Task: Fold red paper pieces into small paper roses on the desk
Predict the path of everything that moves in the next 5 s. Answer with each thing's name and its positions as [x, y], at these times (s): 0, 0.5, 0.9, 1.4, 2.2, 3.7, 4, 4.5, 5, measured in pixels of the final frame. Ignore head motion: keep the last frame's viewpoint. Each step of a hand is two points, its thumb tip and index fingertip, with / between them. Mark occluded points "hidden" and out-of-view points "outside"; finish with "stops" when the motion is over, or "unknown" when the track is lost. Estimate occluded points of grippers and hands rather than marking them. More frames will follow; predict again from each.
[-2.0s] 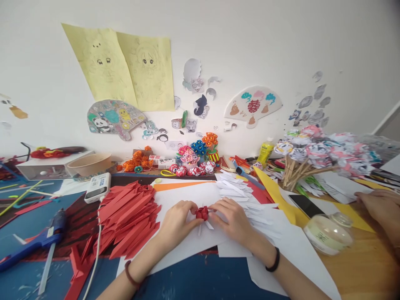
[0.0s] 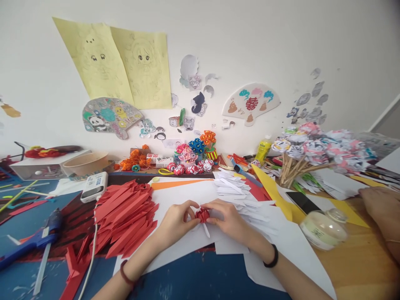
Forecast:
red paper rose with white strip ends: [202, 215] [204, 216] [204, 218] [203, 217] [201, 215] [191, 211] [195, 211] [201, 215] [202, 215]
left hand: [199, 219]/[200, 209] [199, 215]/[201, 207] [200, 218]/[203, 211] [201, 218]/[203, 209] [203, 217]/[199, 218] [194, 211]/[196, 210] [191, 218]/[195, 203] [199, 222]/[199, 209] [198, 220]/[200, 214]
right hand: [205, 219]/[201, 207] [202, 224]/[207, 212] [204, 229]/[207, 215] [204, 222]/[206, 216] [202, 221]/[207, 211] [206, 229]/[206, 234] [210, 220]/[211, 225] [200, 225]/[200, 208] [201, 224]/[200, 209]

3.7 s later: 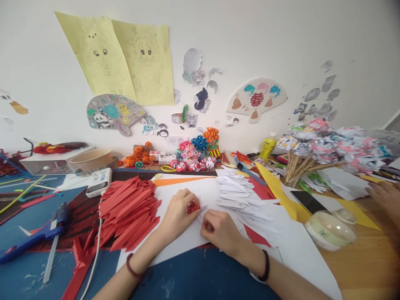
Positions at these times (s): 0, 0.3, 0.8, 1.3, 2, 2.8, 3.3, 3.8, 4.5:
red paper rose with white strip ends: [193, 208] [197, 208] [203, 212] [205, 212] [205, 212] [206, 212] [203, 211] [206, 211] [199, 210]
left hand: [197, 207]/[198, 207] [193, 214]/[197, 200] [202, 219]/[202, 206] [200, 217]/[202, 211] [204, 217]/[206, 212] [199, 213]/[201, 217] [205, 216]/[203, 214] [204, 211]/[205, 213] [199, 209]/[198, 214]
right hand: [208, 226]/[208, 230] [213, 217]/[214, 222] [202, 222]/[202, 205] [203, 221]/[203, 206] [207, 217]/[203, 205] [206, 216]/[203, 208] [206, 217]/[210, 207] [208, 218]/[211, 223] [206, 221]/[208, 225]

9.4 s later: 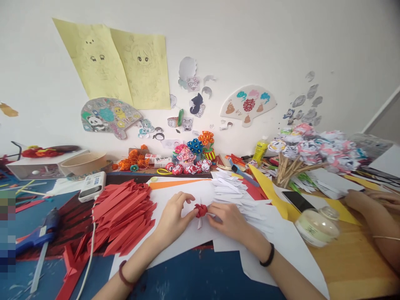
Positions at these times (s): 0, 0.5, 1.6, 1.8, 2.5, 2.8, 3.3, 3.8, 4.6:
left hand: [196, 209]/[195, 202] [204, 217]/[200, 198] [200, 212]/[199, 193] [199, 212]/[199, 193] [199, 211]/[199, 193] [202, 212]/[198, 195] stops

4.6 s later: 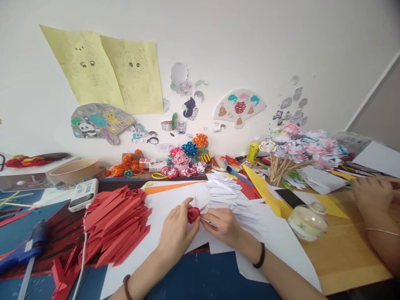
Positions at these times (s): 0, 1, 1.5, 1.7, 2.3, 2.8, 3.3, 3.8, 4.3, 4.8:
red paper rose with white strip ends: [193, 214] [189, 210] [186, 208] [185, 208] [185, 205] [186, 207] [182, 206] [186, 210] stops
left hand: [196, 216]/[193, 199] [189, 212]/[190, 197] [186, 209]/[184, 195] [186, 208]/[186, 195] [186, 210]/[187, 195] [188, 211]/[187, 195] [185, 206]/[182, 193] [190, 209]/[187, 198] [189, 209]/[186, 194] [188, 209]/[185, 194]

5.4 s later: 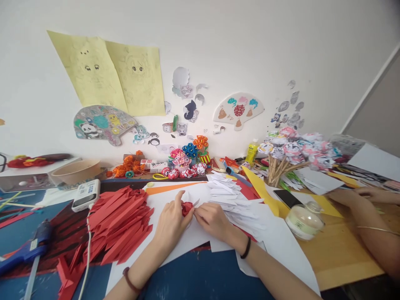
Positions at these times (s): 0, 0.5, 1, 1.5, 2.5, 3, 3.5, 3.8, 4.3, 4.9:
red paper rose with white strip ends: [187, 208] [189, 206] [188, 207] [189, 207] [192, 212] [194, 213] [193, 212] [193, 211] [194, 208] [194, 212]
left hand: [190, 208]/[185, 191] [191, 208]/[188, 193] [191, 210]/[188, 194] [192, 211]/[189, 195] [194, 214]/[193, 199] [195, 215]/[196, 200] [195, 215]/[194, 201] [194, 214]/[195, 200] [195, 213]/[193, 198] [199, 218]/[193, 199]
right hand: [196, 212]/[199, 220] [196, 210]/[199, 219] [196, 212]/[197, 217] [197, 210]/[198, 216] [204, 213]/[200, 218] [203, 213]/[202, 218] [201, 215]/[204, 221] [201, 215]/[203, 220] [203, 210]/[203, 215] [207, 214]/[205, 215]

